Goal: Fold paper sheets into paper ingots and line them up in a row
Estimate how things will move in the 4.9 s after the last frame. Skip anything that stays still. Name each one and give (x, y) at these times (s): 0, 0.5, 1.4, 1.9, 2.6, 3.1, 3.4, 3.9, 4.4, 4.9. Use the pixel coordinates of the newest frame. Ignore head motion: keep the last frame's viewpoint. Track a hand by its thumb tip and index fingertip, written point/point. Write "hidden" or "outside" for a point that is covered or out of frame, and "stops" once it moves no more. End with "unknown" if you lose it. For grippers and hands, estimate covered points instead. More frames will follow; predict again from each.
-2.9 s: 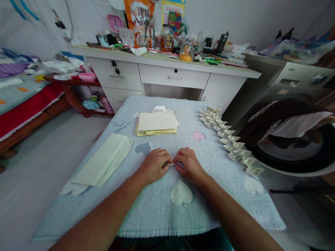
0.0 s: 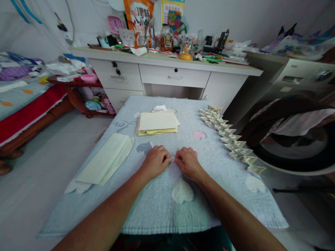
small folded cream paper ingot: (173, 160) (173, 160) (173, 159) (174, 156) (175, 156) (175, 157) (174, 153) (173, 154) (175, 153) (176, 154)
left hand: (171, 159)/(168, 162) (170, 159)/(168, 158) (171, 161)/(170, 162) (174, 157)/(172, 157) (176, 158)/(172, 159) (176, 159)/(172, 159) (174, 155)/(172, 155) (173, 155)/(171, 155) (178, 161)/(174, 157) (175, 157)/(169, 161)

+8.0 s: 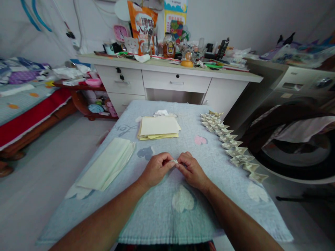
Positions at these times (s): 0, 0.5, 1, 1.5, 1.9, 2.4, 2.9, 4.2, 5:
small folded cream paper ingot: (175, 162) (175, 161) (176, 161) (173, 161) (169, 157) (172, 159) (175, 164) (176, 159) (179, 158)
left hand: (175, 163)/(172, 166) (174, 162)/(172, 166) (174, 162)/(173, 165) (171, 166)/(174, 159) (169, 162)/(172, 153) (169, 158)/(171, 159) (172, 162)/(174, 165) (171, 159)/(171, 161) (174, 161)/(173, 162)
right hand: (175, 164)/(178, 169) (174, 164)/(178, 170) (175, 163)/(178, 168) (181, 165)/(176, 157) (180, 162)/(176, 155) (178, 161)/(175, 155) (177, 162)/(176, 163) (182, 157)/(182, 159) (185, 155)/(184, 157)

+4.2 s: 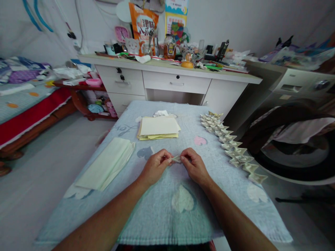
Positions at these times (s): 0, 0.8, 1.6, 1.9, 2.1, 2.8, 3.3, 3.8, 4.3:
small folded cream paper ingot: (176, 159) (179, 159) (176, 159) (176, 160) (176, 160) (174, 161) (170, 163) (172, 160) (174, 158)
left hand: (171, 160)/(171, 161) (174, 161)/(173, 162) (175, 161)/(174, 159) (175, 161)/(174, 159) (175, 161)/(174, 159) (172, 160)/(172, 158) (169, 159)/(168, 156) (170, 157)/(172, 154) (175, 160)/(175, 156)
right hand: (182, 157)/(181, 160) (185, 155)/(184, 158) (182, 159)/(180, 159) (182, 160)/(181, 158) (183, 160)/(181, 158) (187, 158)/(185, 155) (170, 174)/(177, 163) (181, 165)/(179, 163) (184, 159)/(182, 160)

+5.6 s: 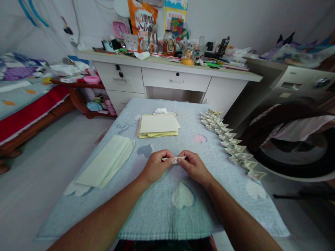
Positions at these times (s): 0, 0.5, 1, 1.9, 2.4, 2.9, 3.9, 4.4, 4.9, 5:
left hand: (174, 159)/(173, 162) (174, 159)/(176, 156) (176, 159)/(175, 154) (177, 160)/(177, 157) (175, 160)/(177, 156) (177, 159)/(176, 156) (175, 158)/(173, 152) (173, 155)/(174, 154) (171, 152)/(173, 151) (171, 152)/(173, 151)
right hand: (177, 159)/(179, 163) (179, 158)/(181, 153) (177, 159)/(182, 152) (178, 159)/(180, 158) (179, 157)/(182, 156) (180, 157)/(182, 157) (181, 162)/(179, 163) (182, 157)/(181, 154) (183, 156)/(182, 155) (183, 157)/(180, 156)

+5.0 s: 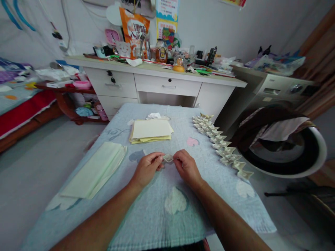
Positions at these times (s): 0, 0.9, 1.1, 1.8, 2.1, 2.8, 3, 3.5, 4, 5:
small folded cream paper ingot: (167, 158) (210, 136) (208, 135) (204, 138) (204, 138) (205, 137) stops
left hand: (164, 157)/(166, 156) (166, 162)/(167, 159) (166, 163)/(167, 160) (166, 164)/(167, 162) (166, 164)/(167, 162) (166, 165)/(167, 163) (166, 165)/(166, 163) (166, 165)/(167, 163) (159, 158)/(160, 156) (141, 147)/(134, 136)
right hand: (176, 161)/(173, 161) (212, 136)/(208, 137) (210, 134)/(207, 135) (207, 138)/(206, 138) (207, 139)/(206, 138) (207, 135)/(206, 137) (208, 134)/(207, 135) (204, 138)/(202, 137) (174, 144)/(173, 141) (157, 134)/(157, 134)

